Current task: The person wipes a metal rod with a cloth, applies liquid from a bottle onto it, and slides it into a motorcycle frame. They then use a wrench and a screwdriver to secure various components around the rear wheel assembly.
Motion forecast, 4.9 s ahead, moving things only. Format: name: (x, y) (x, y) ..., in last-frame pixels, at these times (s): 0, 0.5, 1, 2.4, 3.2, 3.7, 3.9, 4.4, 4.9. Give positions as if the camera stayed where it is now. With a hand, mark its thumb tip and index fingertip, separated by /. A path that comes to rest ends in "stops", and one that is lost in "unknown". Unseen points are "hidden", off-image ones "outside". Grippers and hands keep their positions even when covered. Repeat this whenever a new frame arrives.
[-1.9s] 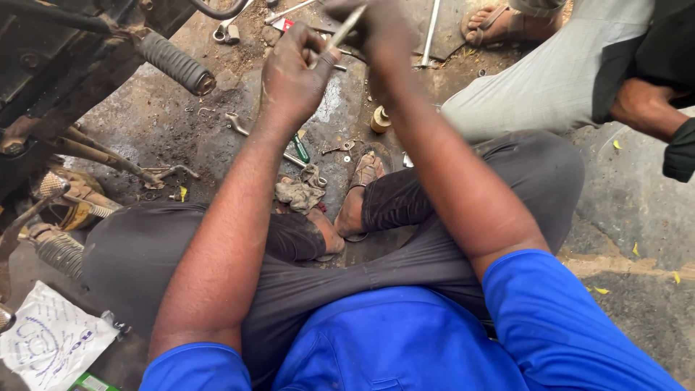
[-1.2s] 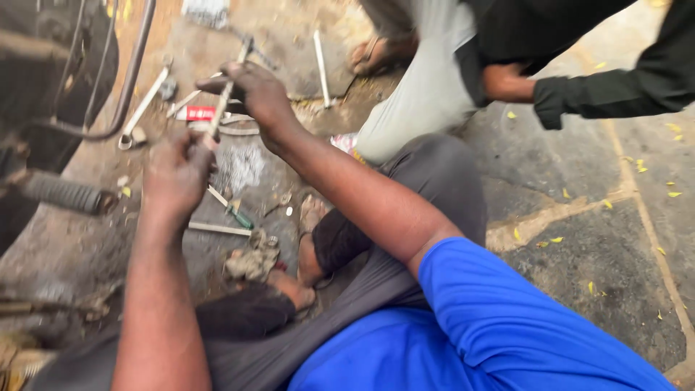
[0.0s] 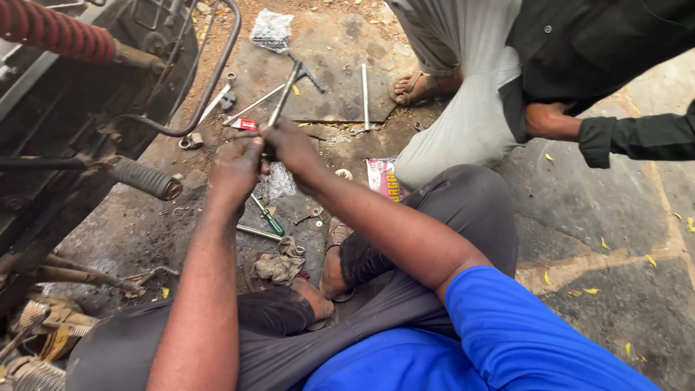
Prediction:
long metal axle rod: (279, 109) (276, 114) (283, 129) (285, 122) (276, 127) (282, 130) (283, 129) (270, 138) (256, 122)
left hand: (265, 141)/(270, 151) (271, 143)/(272, 153) (277, 151)/(274, 153) (274, 145)/(276, 153) (281, 160)/(272, 153) (277, 158)/(272, 157) (279, 160)/(273, 167) (268, 174)/(257, 185) (247, 170)/(240, 162)
right hand: (263, 121)/(255, 127) (274, 108)/(265, 116) (286, 104)/(277, 111) (281, 112)/(274, 128) (274, 131)/(269, 134) (279, 132)/(270, 138) (283, 117)/(272, 124) (266, 129)/(255, 137) (242, 150)/(230, 145)

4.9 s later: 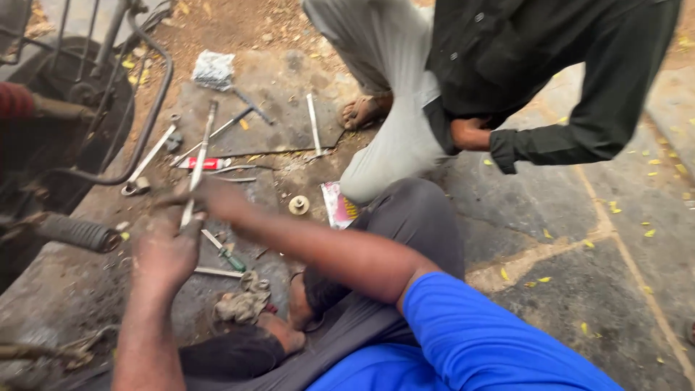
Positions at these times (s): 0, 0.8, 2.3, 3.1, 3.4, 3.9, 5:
long metal axle rod: (199, 168) (235, 184) (243, 196) (120, 207) (218, 182) (234, 173) (238, 182)
left hand: (192, 217)/(185, 209) (230, 225)/(226, 244) (243, 245)/(239, 261) (37, 210)/(44, 213) (195, 228)/(204, 221) (219, 214)/(235, 226) (244, 218)/(244, 208)
right hand: (187, 197)/(174, 194) (225, 156)/(216, 166) (235, 148)/(220, 157) (201, 195)/(195, 180) (244, 111)/(230, 122) (247, 120)/(234, 136) (233, 151)/(231, 163)

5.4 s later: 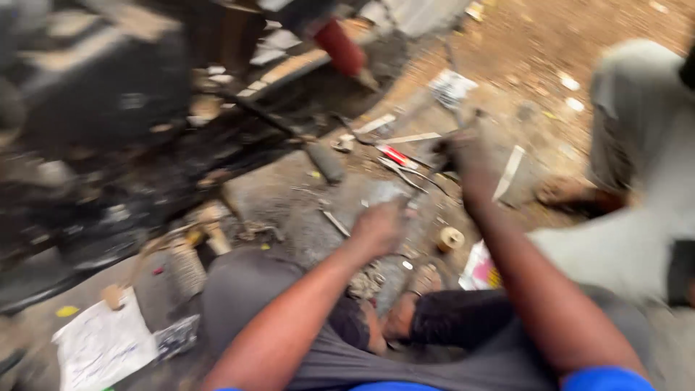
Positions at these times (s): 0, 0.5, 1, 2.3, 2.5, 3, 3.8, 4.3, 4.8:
long metal axle rod: (434, 172) (442, 191) (429, 161) (402, 200) (434, 207) (404, 142) (409, 145) (409, 155) (413, 189)
left hand: (407, 212)/(404, 205) (419, 239)/(407, 235) (407, 215)/(401, 207) (405, 235)/(404, 231) (416, 265)/(410, 265) (387, 192)/(392, 211) (396, 211)/(393, 204) (403, 218)/(395, 215) (395, 236)/(378, 229)
right hand: (458, 140)/(439, 148) (484, 132)/(456, 141) (421, 164)/(408, 172) (411, 164)/(393, 174) (470, 136)/(444, 143) (399, 168)/(375, 178) (406, 161)/(386, 174) (394, 169)/(383, 171) (433, 155)/(409, 153)

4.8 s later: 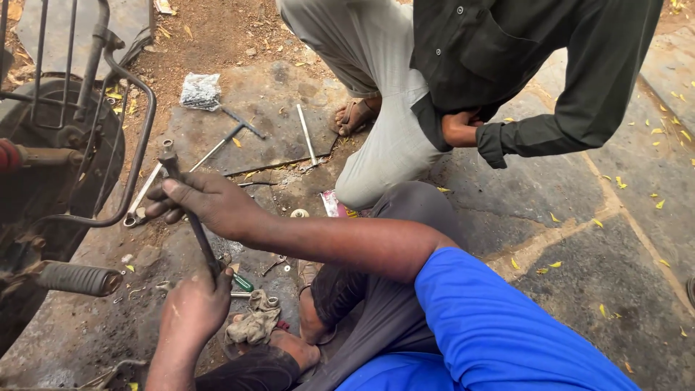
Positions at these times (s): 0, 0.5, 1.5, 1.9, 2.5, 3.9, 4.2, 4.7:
long metal axle rod: (195, 223) (127, 213) (152, 199) (187, 206) (164, 243) (100, 203) (144, 238) (178, 202)
left hand: (226, 270)/(211, 276) (187, 267)/(185, 267) (187, 275)/(176, 281) (206, 277)/(199, 284) (198, 283)/(197, 287) (164, 271)/(140, 277) (113, 258)/(85, 271) (159, 264)/(176, 286)
right hand: (167, 188)/(152, 201) (144, 247)/(140, 245) (146, 229)/(145, 248) (178, 196)/(172, 211) (161, 254)/(160, 245) (164, 230)/(172, 227) (185, 211)/(182, 200) (182, 144)/(180, 140)

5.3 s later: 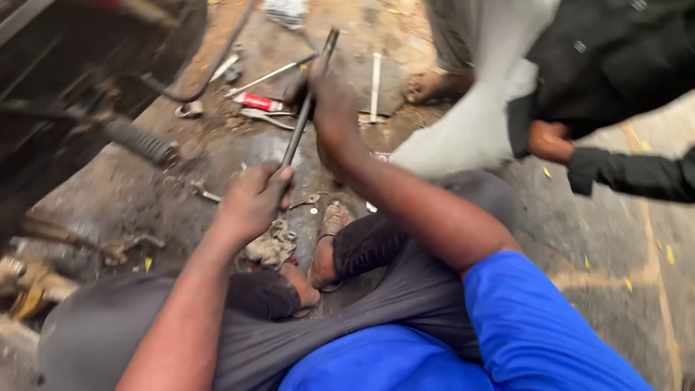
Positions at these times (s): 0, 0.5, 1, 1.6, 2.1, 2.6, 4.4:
long metal axle rod: (305, 112) (315, 120) (253, 182) (264, 173) (269, 135) (274, 126) (257, 125)
small yellowish oil bottle with nozzle: (350, 176) (350, 176) (350, 176) (325, 151) (300, 86) (277, 109) (287, 113)
left hand: (288, 171)/(285, 188) (317, 178)/(299, 175) (248, 133)/(263, 138) (267, 144)/(270, 146) (280, 133)/(273, 130) (272, 123)/(270, 122) (206, 131)/(205, 128)
right hand: (310, 75)/(294, 90) (340, 34)/(319, 62) (293, 106)/(283, 106) (330, 149)/(338, 147) (303, 82)/(308, 61) (272, 120)/(287, 81) (277, 122)/(287, 101)

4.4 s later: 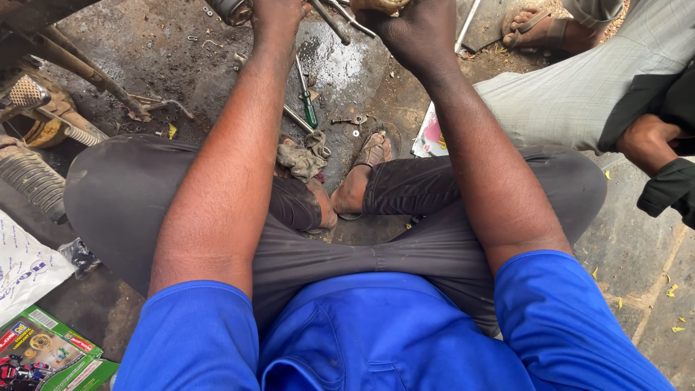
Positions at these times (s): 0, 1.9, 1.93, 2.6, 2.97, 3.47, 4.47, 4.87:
long metal axle rod: (324, 15) (345, 6) (343, 3) outside outside (285, 56) outside outside
small yellowish oil bottle with nozzle: (380, 5) (392, 20) (387, 27) (358, 104) stops
dirty grey cloth rag: (303, 156) (303, 156) (303, 156) (303, 156) (303, 156) (303, 156) (286, 153) (299, 11)
left hand: (264, 0)/outside (354, 2)/(344, 2) (354, 2)/(343, 2) outside outside outside outside outside
right hand: (356, 17)/outside (404, 3)/(393, 11) (392, 21)/(387, 30) (344, 66)/(335, 40) (334, 34)/(330, 34) (284, 93)/(279, 88) (285, 143)/(282, 134) (298, 30)/(310, 9)

